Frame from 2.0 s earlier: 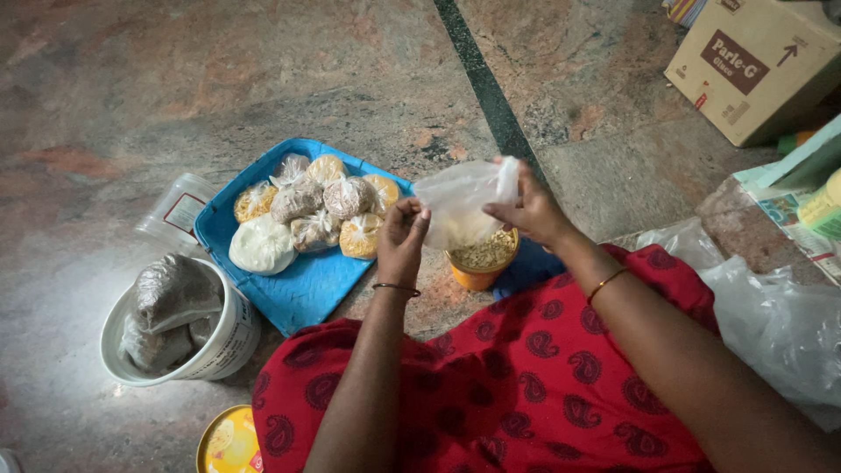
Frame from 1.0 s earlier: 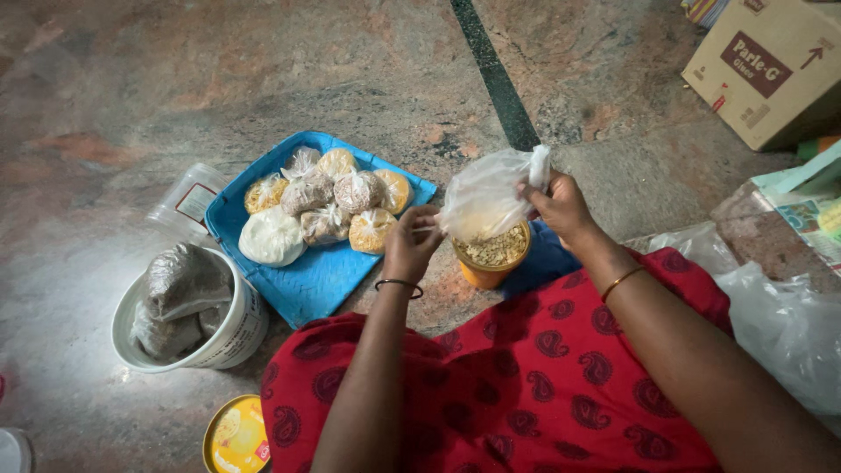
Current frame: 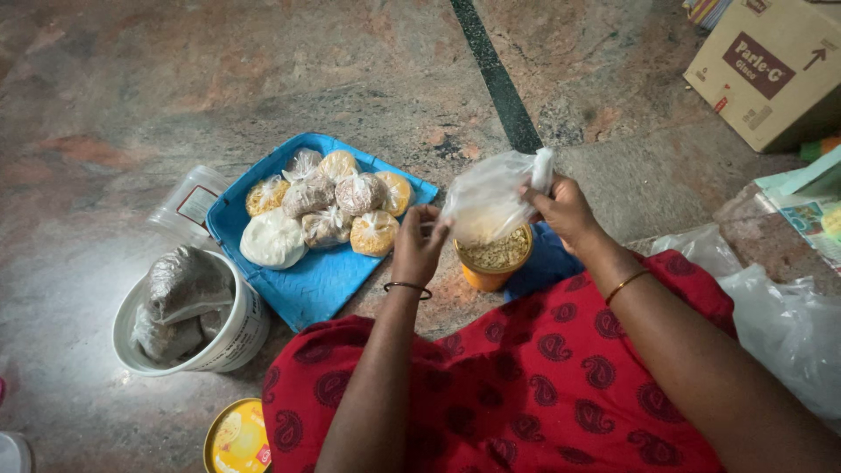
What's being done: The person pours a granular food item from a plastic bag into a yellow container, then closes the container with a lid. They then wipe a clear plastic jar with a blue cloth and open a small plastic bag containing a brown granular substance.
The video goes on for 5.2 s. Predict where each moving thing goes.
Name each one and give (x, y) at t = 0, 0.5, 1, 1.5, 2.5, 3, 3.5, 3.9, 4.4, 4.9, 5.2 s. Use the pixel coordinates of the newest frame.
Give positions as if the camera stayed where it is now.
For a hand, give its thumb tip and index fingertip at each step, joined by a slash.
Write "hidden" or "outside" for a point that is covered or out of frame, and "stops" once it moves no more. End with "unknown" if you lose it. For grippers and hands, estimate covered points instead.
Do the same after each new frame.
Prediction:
translucent plastic bag: (491, 194) (501, 183) (516, 187) (519, 197) (506, 212) (508, 209) (509, 206) (508, 202) (502, 210) stops
left hand: (446, 223)/(438, 216) (437, 198)/(438, 197) (468, 190)/(464, 191) (484, 186)/(477, 176) (475, 212)/(466, 208) (463, 216)/(455, 209) (454, 229)/(453, 222) (457, 222)/(466, 226) (453, 228)/(451, 220) (469, 234)/(468, 216) (471, 239)/(463, 217)
right hand: (523, 189)/(522, 188) (537, 179)/(533, 181) (542, 189)/(536, 184) (538, 200)/(534, 199) (510, 194)/(518, 160) (541, 186)/(539, 183) (542, 180)/(542, 175) (536, 176)/(537, 171) (543, 177)/(542, 167) (525, 189)/(520, 186) (529, 184)/(528, 175)

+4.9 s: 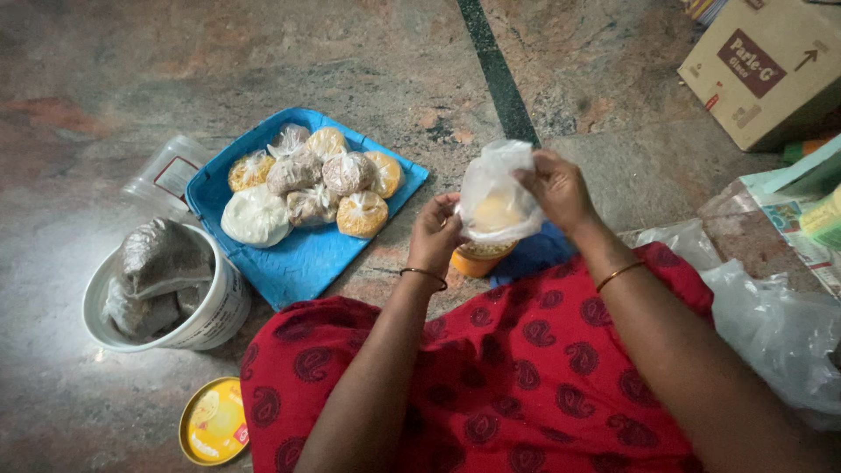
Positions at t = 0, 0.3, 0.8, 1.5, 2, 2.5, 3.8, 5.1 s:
translucent plastic bag: (499, 193) (497, 195) (496, 188) (493, 180) (489, 180) (560, 132) (679, 234) (679, 234)
yellow container: (480, 259) (480, 259) (480, 259) (480, 259) (480, 259) (480, 259) (475, 233) (460, 234)
left hand: (461, 215)/(460, 197) (462, 220)/(455, 198) (460, 216)/(448, 194) (440, 202)/(433, 186) (415, 202)/(400, 188) (419, 215)/(420, 211) (438, 228)/(439, 240) (416, 218)/(429, 233)
right hand: (519, 170)/(515, 167) (524, 165)/(522, 156) (533, 157)/(532, 153) (535, 156)/(533, 157) (541, 152)/(539, 151) (567, 160)/(564, 159) (503, 195)/(500, 201) (493, 193)/(484, 218)

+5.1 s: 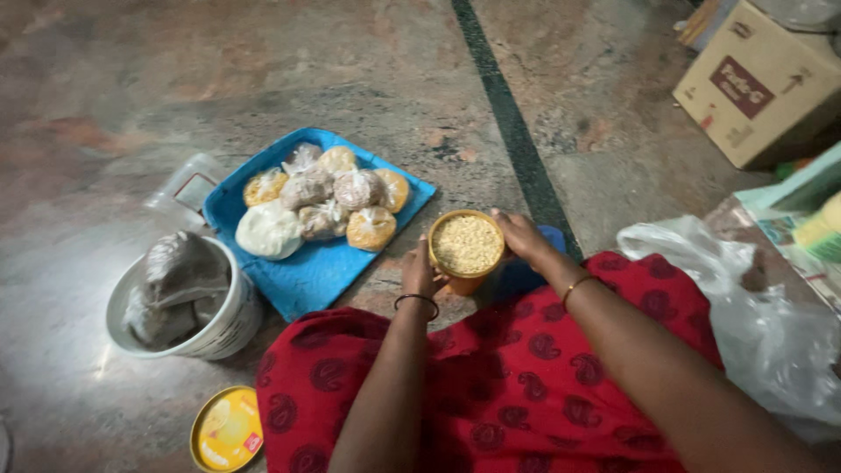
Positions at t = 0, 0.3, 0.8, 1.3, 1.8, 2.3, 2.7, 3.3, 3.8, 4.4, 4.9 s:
yellow container: (467, 251) (460, 249) (466, 264) (466, 264) (466, 264) (466, 264) (468, 257) (459, 267) (463, 275) stops
yellow lid: (227, 430) (227, 430) (227, 430) (221, 421) (197, 422) (468, 225) (506, 211) (467, 227) (461, 245) (463, 248) (463, 252)
left hand: (424, 236)/(436, 250) (431, 244)/(425, 253) (299, 289)/(286, 280) (272, 427)/(192, 422) (234, 436)/(177, 416) (478, 266)/(451, 197) (431, 248)/(429, 258) (421, 247)/(426, 248) (446, 258)/(430, 251) (449, 262)/(430, 248) (441, 252)/(427, 245)
right hand: (498, 212)/(490, 235) (488, 215)/(485, 235) (501, 212)/(499, 215) (498, 214)/(500, 206) (502, 207)/(505, 197) (491, 221)/(491, 184) (524, 218)/(523, 213) (474, 256)/(473, 246) (475, 275)/(469, 264) (479, 233)/(478, 221) (477, 238)/(489, 234)

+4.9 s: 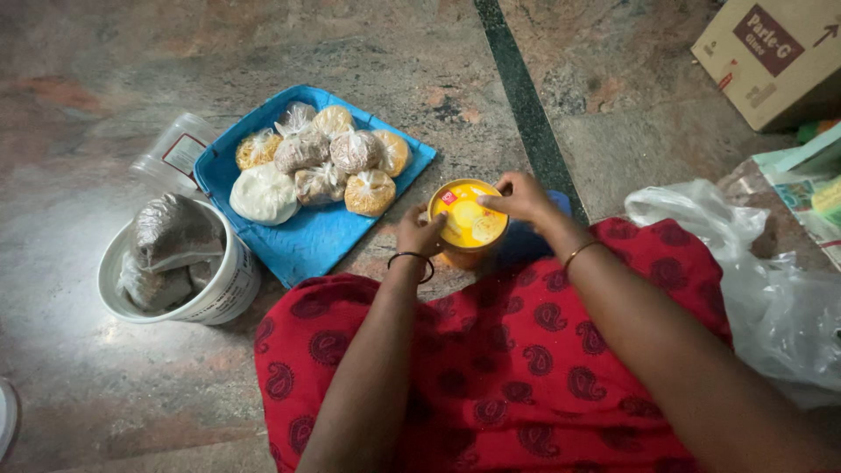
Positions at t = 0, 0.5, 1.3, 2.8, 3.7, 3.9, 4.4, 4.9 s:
yellow container: (467, 240) (465, 245) (461, 233) outside outside outside hidden hidden
yellow lid: (468, 214) (467, 218) (462, 206) outside outside outside hidden hidden
left hand: (445, 214)/(432, 207) (437, 202)/(422, 210) (455, 218)/(421, 209) outside outside (838, 268)/(837, 252) (601, 151)/(597, 141) (621, 180)/(603, 169)
right hand: (483, 200)/(495, 197) (477, 188)/(485, 185) (476, 209)/(492, 200) outside outside outside outside (567, 92)/(581, 68)

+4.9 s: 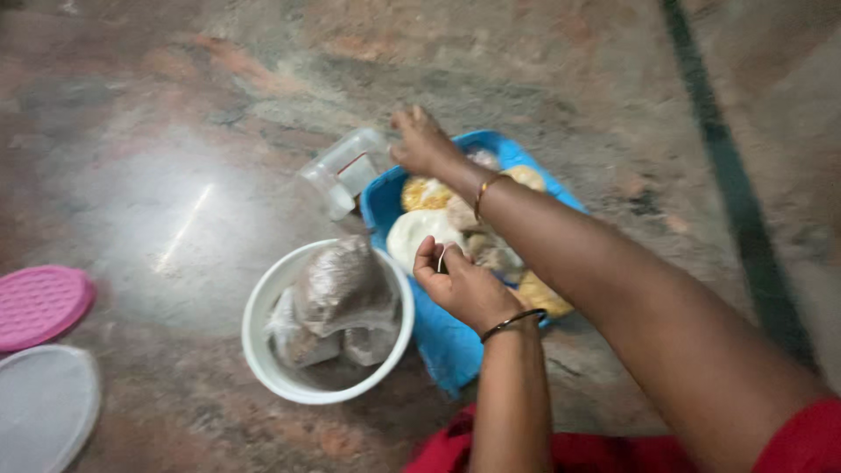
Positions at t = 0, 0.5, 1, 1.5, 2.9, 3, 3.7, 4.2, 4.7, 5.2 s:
clear plastic jar with red label: (344, 168) (299, 157) (258, 321) (317, 333) (245, 314) (246, 310) (272, 309) (264, 303) (275, 304) (248, 315)
blue cloth: (435, 260) (435, 260) (435, 260) (435, 260) (356, 285) (346, 294) (337, 282) (363, 275) (345, 291) (317, 266)
left hand: (447, 243)/(430, 234) (410, 239)/(389, 234) (276, 296)/(263, 290) (355, 325)/(354, 319) (347, 315)/(331, 280) (341, 316)/(324, 279) (350, 323)/(349, 299) (341, 302)/(336, 290) (347, 329)/(354, 307) (348, 314)/(347, 291)
right hand: (390, 147)/(394, 121) (329, 149)/(344, 133) (385, 248)/(383, 237) (367, 287)/(360, 274) (329, 252)/(331, 237) (325, 260)/(316, 243) (312, 275)/(297, 265) (321, 248)/(313, 240) (307, 268)/(297, 251) (297, 291)/(287, 285)

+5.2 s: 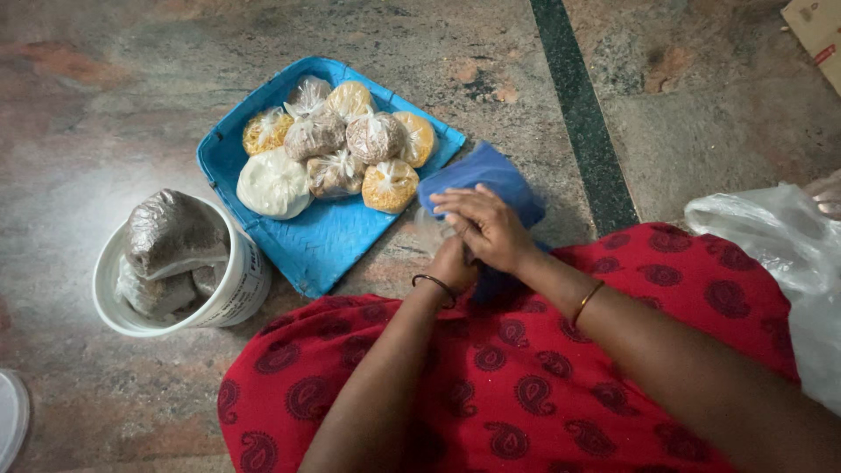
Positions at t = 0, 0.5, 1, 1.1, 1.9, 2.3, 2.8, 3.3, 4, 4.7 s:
clear plastic jar with red label: (442, 226) (447, 226) (446, 226) (445, 225) (467, 222) (441, 205) (476, 276) (490, 265) (498, 263) (480, 259)
blue cloth: (486, 194) (494, 206) (510, 222) (504, 218) (520, 262) (517, 252) (492, 223) (486, 249) (491, 243) (479, 224)
left hand: (482, 255)/(489, 232) (488, 250)/(485, 230) (466, 232)/(461, 212) (487, 252)/(490, 237) (477, 264)/(495, 241) (451, 203)/(422, 180) (454, 190)/(454, 212) (422, 196)/(444, 207) (426, 191)/(443, 207) (417, 194)/(438, 204)
right hand: (455, 214)/(444, 204) (456, 214)/(444, 205) (466, 201)/(457, 196) (459, 212)/(450, 206) (505, 179)/(494, 180) (517, 196)/(520, 176) (466, 188)/(456, 204) (494, 170)/(484, 195) (483, 182)/(473, 202) (492, 168)/(486, 206)

